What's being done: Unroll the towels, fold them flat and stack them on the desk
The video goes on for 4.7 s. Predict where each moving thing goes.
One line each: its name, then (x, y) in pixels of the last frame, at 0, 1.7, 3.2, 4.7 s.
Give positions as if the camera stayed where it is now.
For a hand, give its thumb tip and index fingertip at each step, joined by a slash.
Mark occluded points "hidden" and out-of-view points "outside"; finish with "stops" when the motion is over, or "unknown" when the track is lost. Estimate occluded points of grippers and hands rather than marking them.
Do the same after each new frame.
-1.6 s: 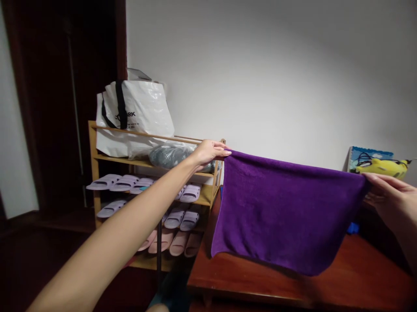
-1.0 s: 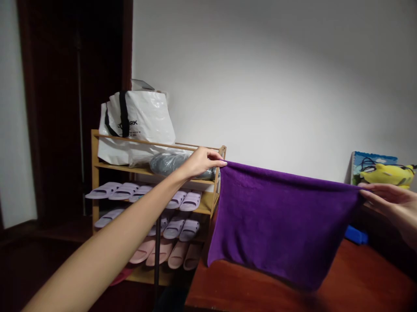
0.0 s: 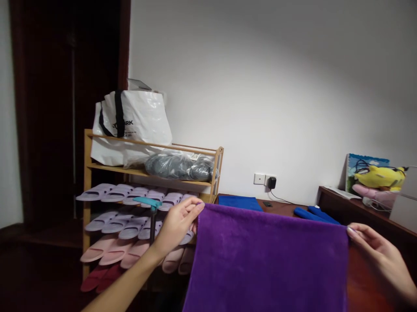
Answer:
purple towel: (268, 269) (252, 257) (247, 264) (250, 273)
left hand: (206, 206)/(205, 209) (225, 219)/(224, 224) (238, 232)/(235, 222) (234, 236)/(231, 225)
right hand: (349, 233)/(347, 230) (290, 231)/(292, 235) (268, 242)/(268, 231) (277, 241)/(278, 231)

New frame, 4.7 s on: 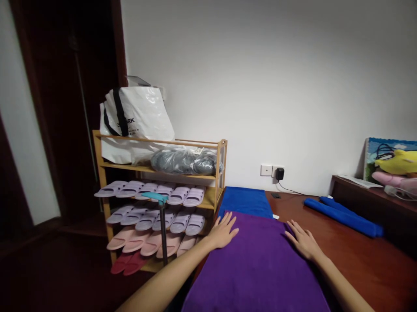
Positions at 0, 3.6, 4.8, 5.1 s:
purple towel: (257, 264) (267, 225) (245, 244) (248, 240)
left hand: (239, 229)/(237, 218) (202, 152)/(199, 153) (238, 228)/(237, 215) (232, 282)/(240, 250)
right hand: (285, 233)/(286, 223) (334, 171)/(334, 172) (257, 222)/(260, 213) (260, 278)/(257, 253)

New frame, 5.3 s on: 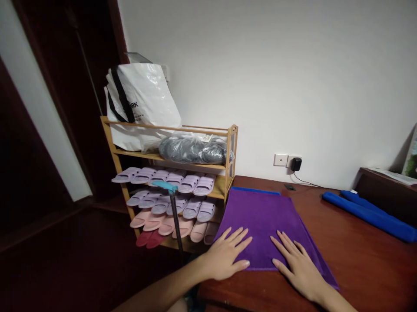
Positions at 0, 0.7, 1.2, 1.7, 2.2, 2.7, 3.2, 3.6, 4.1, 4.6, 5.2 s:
purple towel: (263, 227) (263, 207) (261, 199) stops
blue towel: (257, 192) (257, 179) stops
blue towel: (367, 216) (367, 216) (367, 216) (367, 216) (363, 201) (363, 221) (365, 267) (360, 289) (397, 309) (356, 286) (367, 289)
left hand: (248, 267)/(255, 240) (251, 222)/(252, 209) (250, 212)/(251, 201) unknown
right hand: (276, 263)/(272, 239) (269, 222)/(270, 211) (267, 211)/(267, 203) (349, 215)/(357, 210) (354, 220)/(362, 227) unknown

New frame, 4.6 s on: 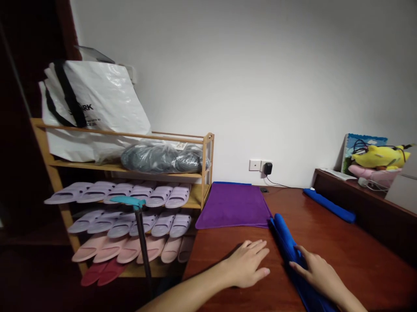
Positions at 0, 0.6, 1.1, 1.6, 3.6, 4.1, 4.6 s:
blue towel: (295, 258) (304, 259) (300, 255) (275, 276) (278, 267) (268, 267) (269, 252)
left hand: (270, 273)/(272, 251) (283, 288)/(283, 263) (279, 289)/(277, 272) (281, 288)/(271, 253) (194, 262)/(200, 256) (196, 249)/(193, 250) (201, 218)/(202, 217)
right hand: (293, 260)/(295, 247) (318, 259)/(314, 254) (306, 265)/(302, 246) unknown

